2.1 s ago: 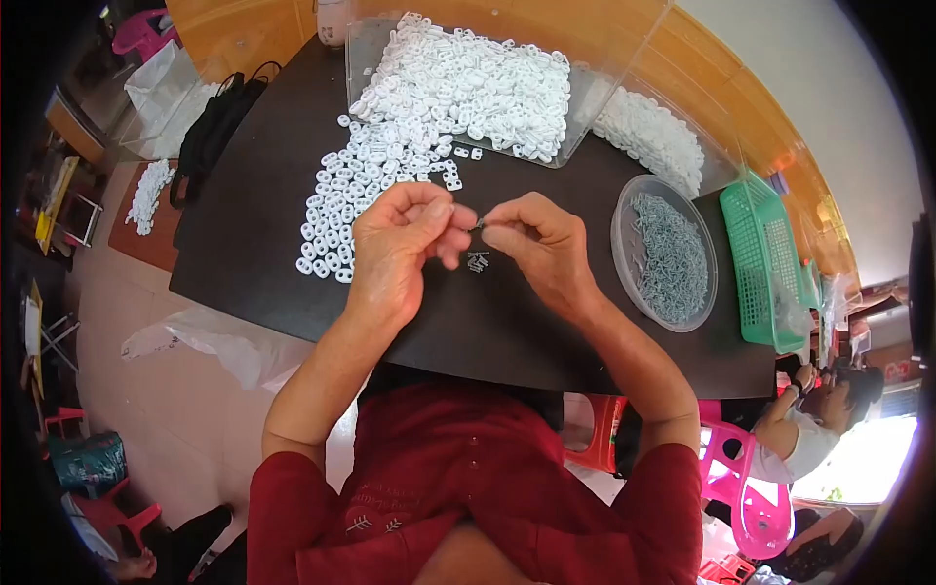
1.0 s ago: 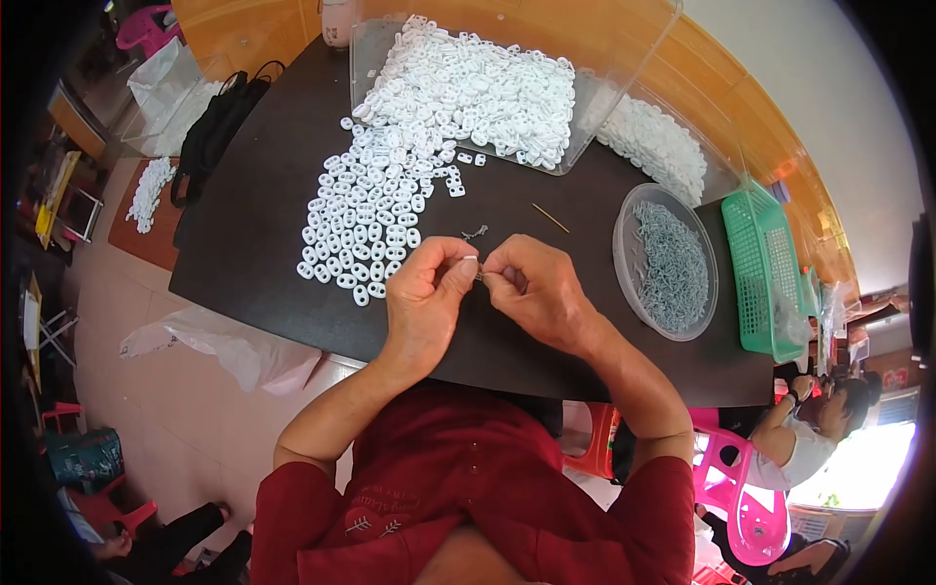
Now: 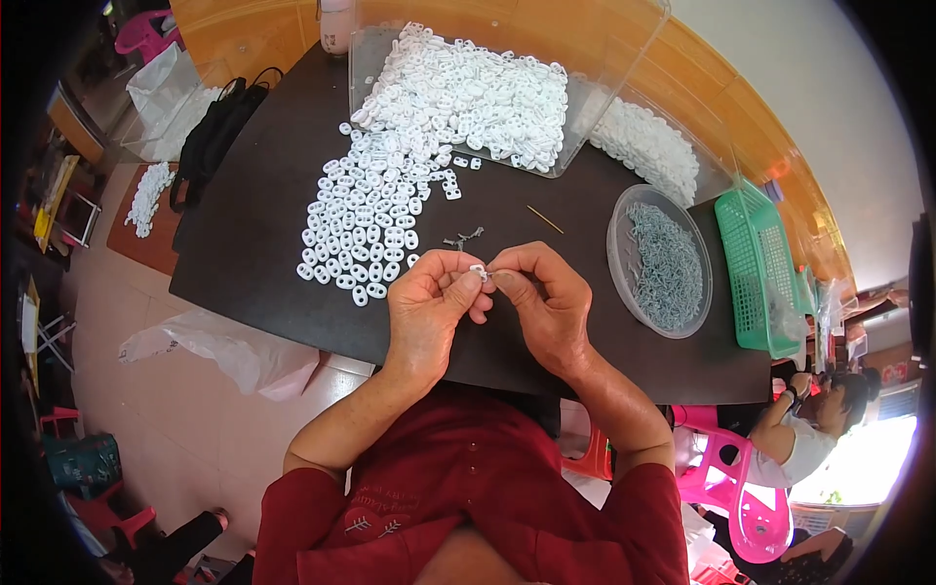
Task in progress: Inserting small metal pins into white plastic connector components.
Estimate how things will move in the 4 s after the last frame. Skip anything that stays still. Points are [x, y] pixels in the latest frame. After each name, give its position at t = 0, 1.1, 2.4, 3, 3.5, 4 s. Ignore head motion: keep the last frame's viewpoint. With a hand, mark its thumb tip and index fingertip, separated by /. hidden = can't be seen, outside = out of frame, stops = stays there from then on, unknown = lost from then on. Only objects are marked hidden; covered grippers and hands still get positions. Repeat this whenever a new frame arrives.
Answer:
small white plastic connector insert: [478, 272] [475, 267] [448, 251] stops
small metal spring pin: [487, 276] [481, 271] [458, 253] stops
left hand: [475, 272]/[481, 267] [475, 269]/[479, 262] [444, 251]/[450, 246] stops
right hand: [503, 275]/[500, 270] [492, 270]/[493, 271] [484, 142]/[480, 139] [508, 170]/[513, 167] [525, 191]/[522, 190] [515, 200]/[518, 193]

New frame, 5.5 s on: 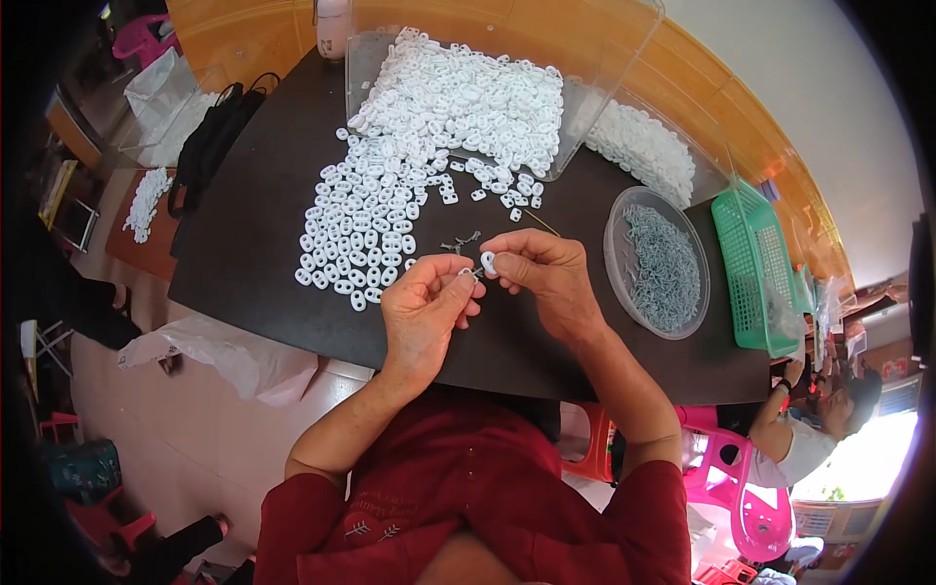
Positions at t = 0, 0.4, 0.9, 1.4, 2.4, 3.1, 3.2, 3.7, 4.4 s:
right hand: [498, 259]/[489, 248] [491, 261]/[482, 250] [493, 261]/[484, 250] [491, 271]/[482, 262] [487, 289]/[487, 262] [491, 282]/[489, 265] [490, 282]/[489, 263] [488, 280]/[488, 262] [481, 285]/[488, 262]

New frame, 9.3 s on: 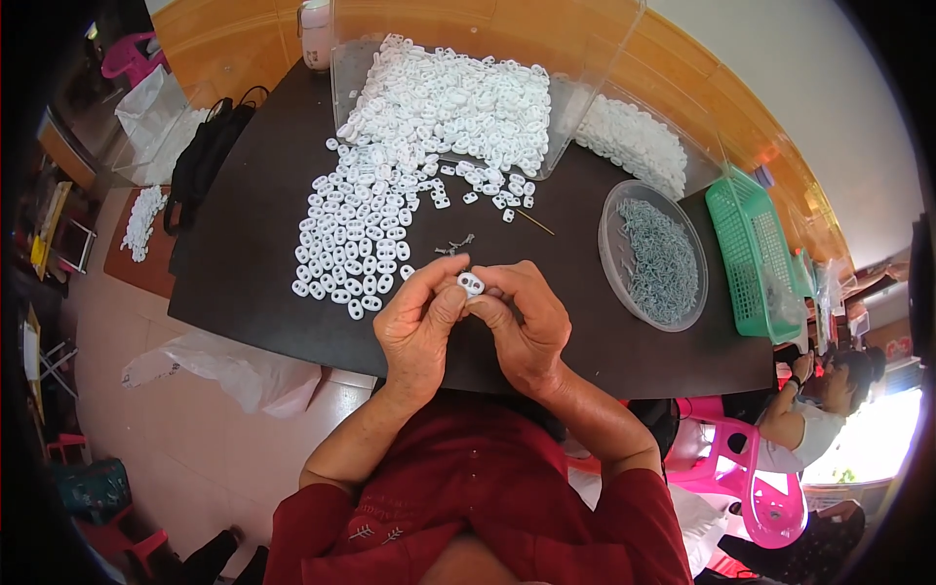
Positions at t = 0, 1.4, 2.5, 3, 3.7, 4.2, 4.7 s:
small white plastic connector insert: [471, 290] [467, 302] [678, 117] hidden hidden hidden hidden
white oval two-hole connector shell: [469, 284] [467, 298] [678, 116] hidden hidden hidden hidden
small white plastic connector insert: hidden hidden hidden hidden hidden [495, 275] [453, 282]
left hand: [459, 289]/[464, 268] [455, 303]/[458, 287] [423, 270]/[420, 248] [461, 234]/[466, 224] [498, 220]/[502, 212] [495, 270]/[487, 264] [448, 274]/[453, 277]
right hand: [477, 295]/[481, 272] [472, 305]/[476, 284] [680, 116]/[686, 110] [681, 116]/[685, 117] [608, 186]/[608, 180] [512, 275]/[509, 273] [509, 257]/[508, 254]

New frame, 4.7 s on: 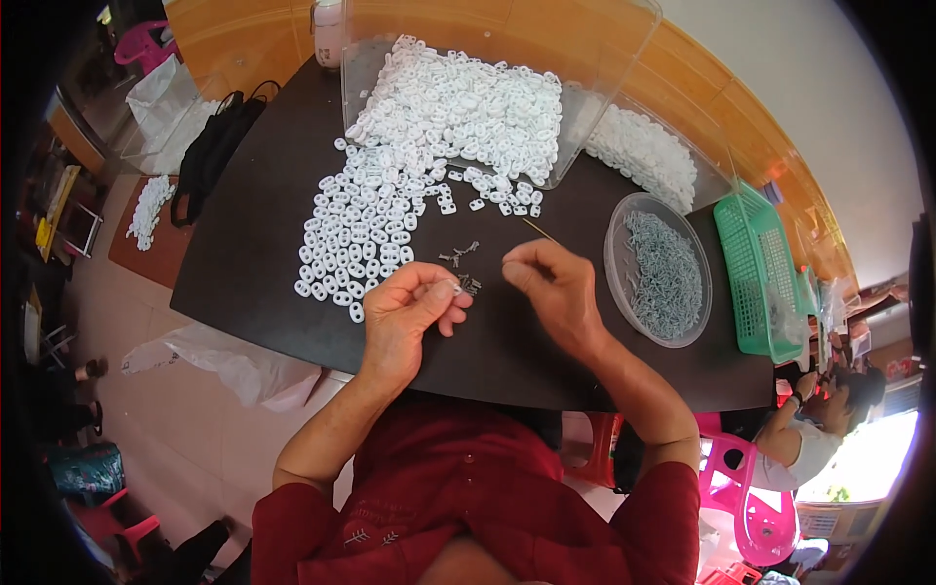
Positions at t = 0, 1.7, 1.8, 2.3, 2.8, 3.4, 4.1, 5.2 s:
right hand: [514, 267]/[513, 264] [486, 246]/[490, 243] [486, 245]/[490, 242] [491, 244]/[492, 243] [491, 226]/[489, 218] [477, 217]/[482, 218] [470, 296]/[474, 293] [469, 300]/[470, 282]

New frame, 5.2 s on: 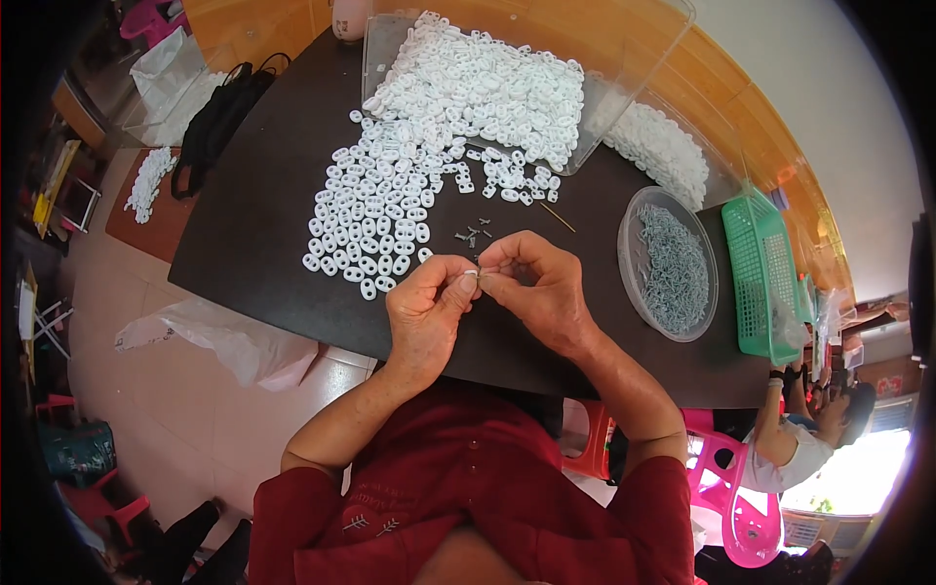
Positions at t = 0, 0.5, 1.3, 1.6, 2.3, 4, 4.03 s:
white oval two-hole connector shell: hidden hidden hidden [508, 195] [504, 231] [495, 260] [495, 260]
left hand: [474, 276]/[479, 270] [467, 277]/[474, 265] [464, 274]/[472, 263] [455, 266]/[463, 257] [460, 264]/[467, 257] [479, 274]/[482, 266] [479, 275]/[481, 266]
right hand: [485, 281]/[487, 263] [482, 276]/[484, 259] [519, 228]/[517, 218] [515, 196]/[519, 191] [509, 241]/[504, 224] [507, 258]/[500, 246] [507, 258]/[500, 247]

